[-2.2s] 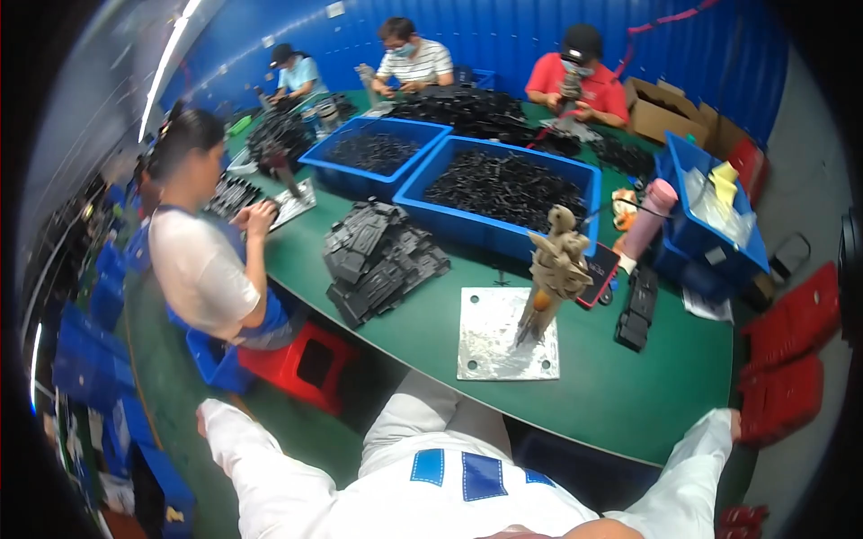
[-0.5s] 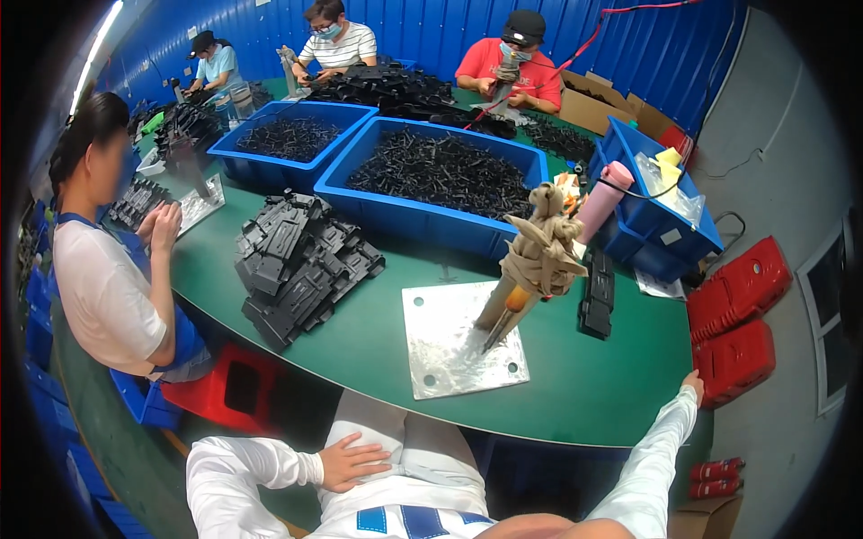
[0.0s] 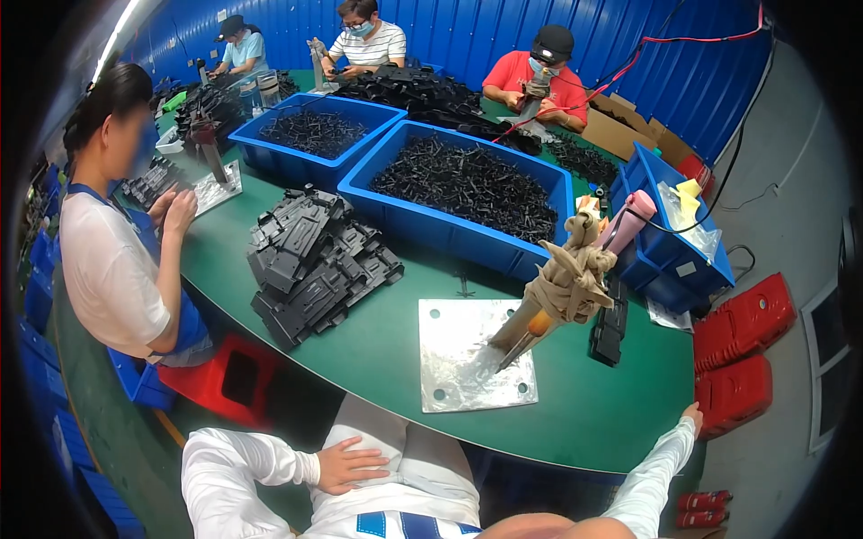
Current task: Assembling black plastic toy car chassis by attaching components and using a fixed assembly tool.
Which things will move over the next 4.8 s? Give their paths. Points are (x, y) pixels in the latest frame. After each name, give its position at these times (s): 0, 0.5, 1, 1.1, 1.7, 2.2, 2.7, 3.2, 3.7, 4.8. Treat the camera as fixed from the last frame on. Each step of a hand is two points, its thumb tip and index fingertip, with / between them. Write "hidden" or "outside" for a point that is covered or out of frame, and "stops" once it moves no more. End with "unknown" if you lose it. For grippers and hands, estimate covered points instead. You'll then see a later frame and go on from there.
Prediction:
black plastic toy car chassis: (608, 325) (608, 325) (608, 325) (608, 325) (608, 325) (608, 325) (608, 325) (610, 319) (627, 381) (537, 491)
black plastic toy car chassis: (616, 329) (616, 329) (616, 329) (616, 329) (616, 329) (616, 329) (616, 329) (616, 316) (615, 377) (614, 415)

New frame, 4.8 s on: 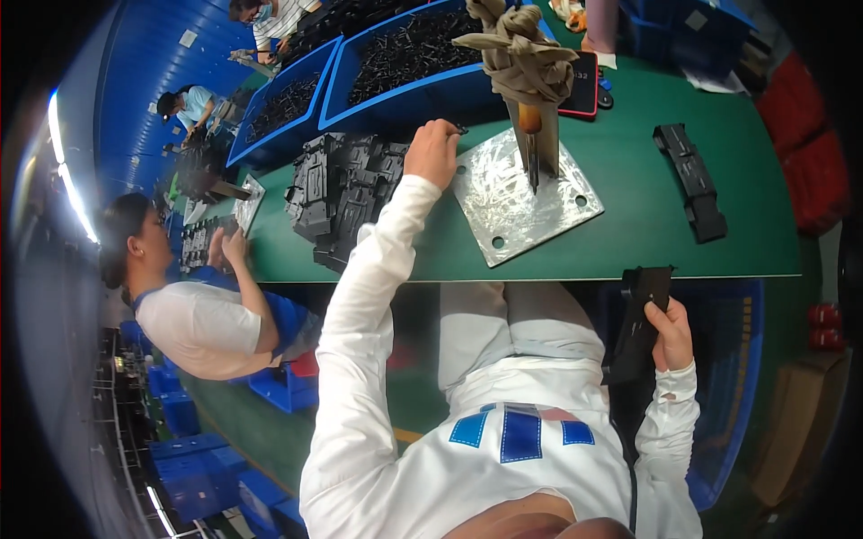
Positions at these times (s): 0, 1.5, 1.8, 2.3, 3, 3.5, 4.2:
black plastic toy car chassis: (638, 321) (508, 318) (507, 321) (514, 324) (514, 330) (526, 346) (519, 353)
small black plastic component: (460, 131) (496, 319) (494, 320) (501, 320) (507, 327) (514, 336) hidden
left hand: (455, 140)/(451, 135) (483, 331)/(490, 316) (481, 328)/(489, 315) (486, 327)/(494, 316) (488, 329)/(496, 326) (497, 351)/(513, 348) (504, 355)/(492, 339)
right hand: (647, 305)/(639, 301) (503, 338)/(513, 287) (502, 341)/(511, 287) (509, 341)/(523, 287) (517, 338)/(526, 299) (523, 334)/(536, 322) (532, 326)/(541, 323)

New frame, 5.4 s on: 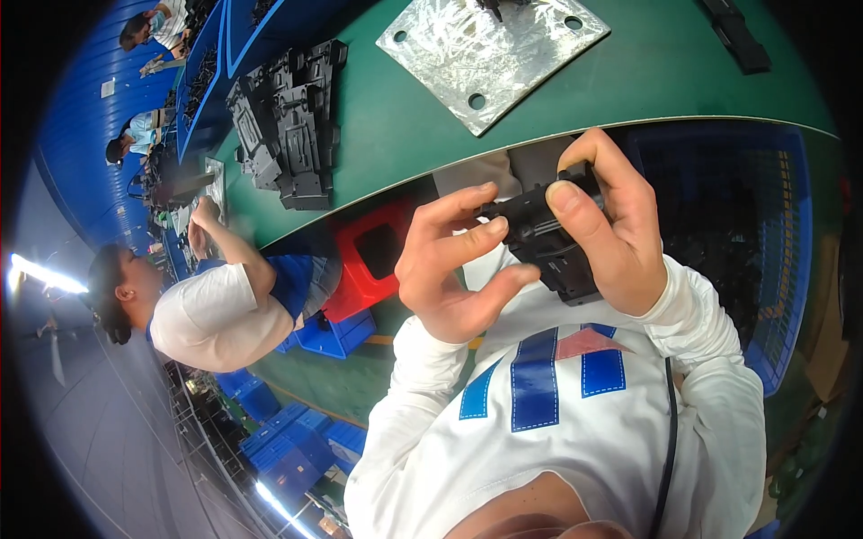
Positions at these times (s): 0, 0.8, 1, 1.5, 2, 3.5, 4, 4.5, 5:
black plastic toy car chassis: (547, 240) (522, 252) (523, 250) (524, 251) (520, 248) (528, 264) stops
left hand: (534, 255)/(496, 229) (469, 265)/(463, 206) (484, 271)/(463, 210) (497, 282)/(474, 224) (489, 281)/(468, 222) (515, 303)/(479, 246) (512, 306)/(482, 243) (509, 314)/(478, 249) (507, 315)/(474, 247)
right hand: (547, 196)/(567, 185) (533, 272)/(512, 176) (536, 269)/(522, 190) (546, 269)/(528, 187) (540, 262)/(522, 173) (535, 290)/(534, 213) (528, 301)/(532, 208) (540, 309)/(539, 218) (535, 296)/(525, 201)

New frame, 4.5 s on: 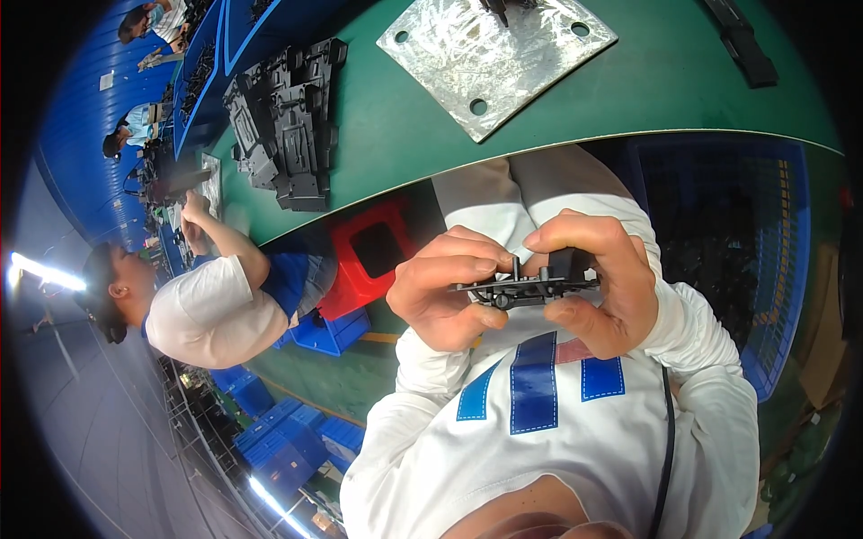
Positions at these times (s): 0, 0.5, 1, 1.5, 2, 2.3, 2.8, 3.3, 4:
black plastic toy car chassis: (531, 286) (531, 282) (523, 278) (518, 287) (517, 290) (517, 290) (515, 284) (521, 285) (523, 255)
left hand: (508, 328)/(479, 262) (506, 330)/(476, 259) (475, 320)/(460, 249) (473, 329)/(459, 251) (467, 331)/(459, 253) (470, 336)/(460, 257) (472, 332)/(457, 254) (485, 337)/(461, 256) (472, 268)/(455, 212)
right hand: (540, 326)/(543, 235) (535, 312)/(530, 218) (524, 316)/(518, 216) (521, 319)/(519, 240) (520, 326)/(517, 243) (522, 333)/(515, 254) (534, 324)/(515, 242) (541, 324)/(526, 243) (562, 268)/(533, 163)

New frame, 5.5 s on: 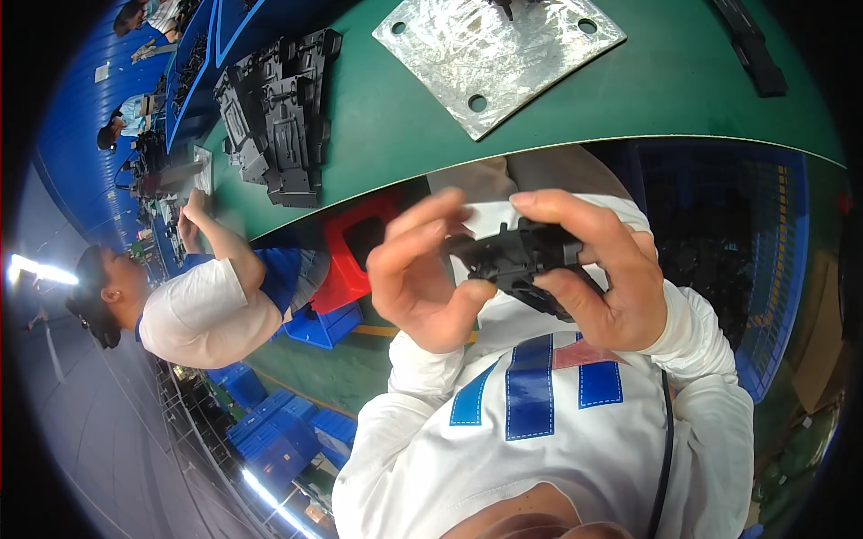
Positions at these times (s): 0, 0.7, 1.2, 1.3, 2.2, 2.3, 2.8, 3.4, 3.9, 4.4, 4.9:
black plastic toy car chassis: (526, 264) (526, 264) (522, 269) (522, 268) (526, 265) (527, 264) (529, 264) (546, 268) (544, 259) (540, 246) (540, 239)
left hand: (501, 284)/(436, 233) (497, 265)/(497, 263) (493, 270)/(496, 268) (494, 272)/(498, 269) (502, 270)/(507, 269) (502, 269)/(507, 271) (511, 275)/(514, 278) (511, 285)/(490, 213) (503, 242)/(492, 195) (514, 250)/(492, 212) (508, 225)/(489, 194)
right hand: (535, 286)/(526, 209) (545, 280)/(527, 200) (553, 275)/(519, 204) (552, 273)/(516, 205) (539, 278)/(519, 203) (526, 282)/(519, 204) (523, 271)/(523, 218) (569, 255)/(563, 195) (561, 218)/(548, 165) (562, 210)/(544, 159) (543, 176)/(529, 155)

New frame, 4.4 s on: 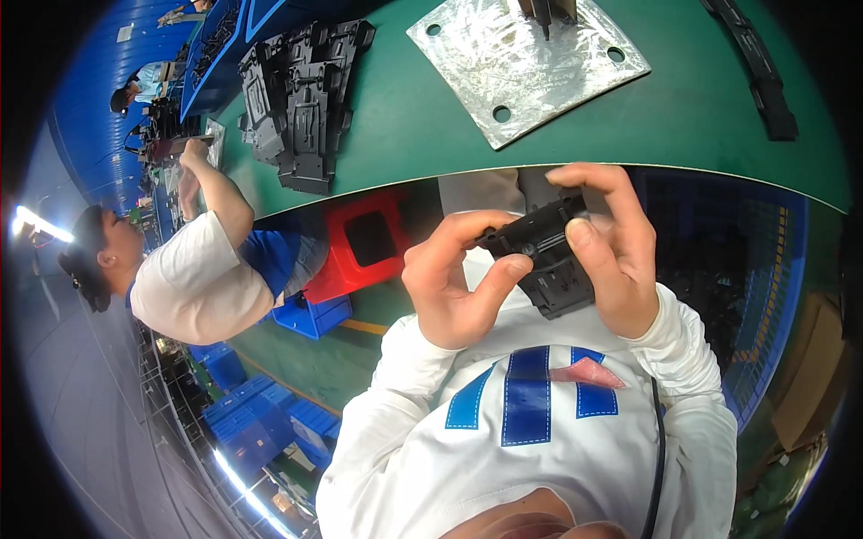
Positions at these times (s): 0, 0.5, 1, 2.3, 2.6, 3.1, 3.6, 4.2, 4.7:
black plastic toy car chassis: (549, 256) (549, 250) (531, 228) (633, 198) (643, 162) (627, 143) stops
left hand: (522, 257)/(506, 219) (519, 234)/(504, 202) (504, 222)/(486, 189) (551, 116)/(589, 112) (553, 100)/(540, 72) (522, 79)/(532, 73) (509, 76)/(536, 74) (503, 70)/(538, 74) (496, 67)/(530, 75)
right hand: (574, 224)/(562, 175) (559, 191)/(548, 169) (528, 267)/(534, 208) (648, 119)/(593, 107) (632, 83)/(576, 94) (612, 71)/(552, 82) (613, 68)/(546, 77) (614, 62)/(545, 76) (608, 56)/(540, 75)

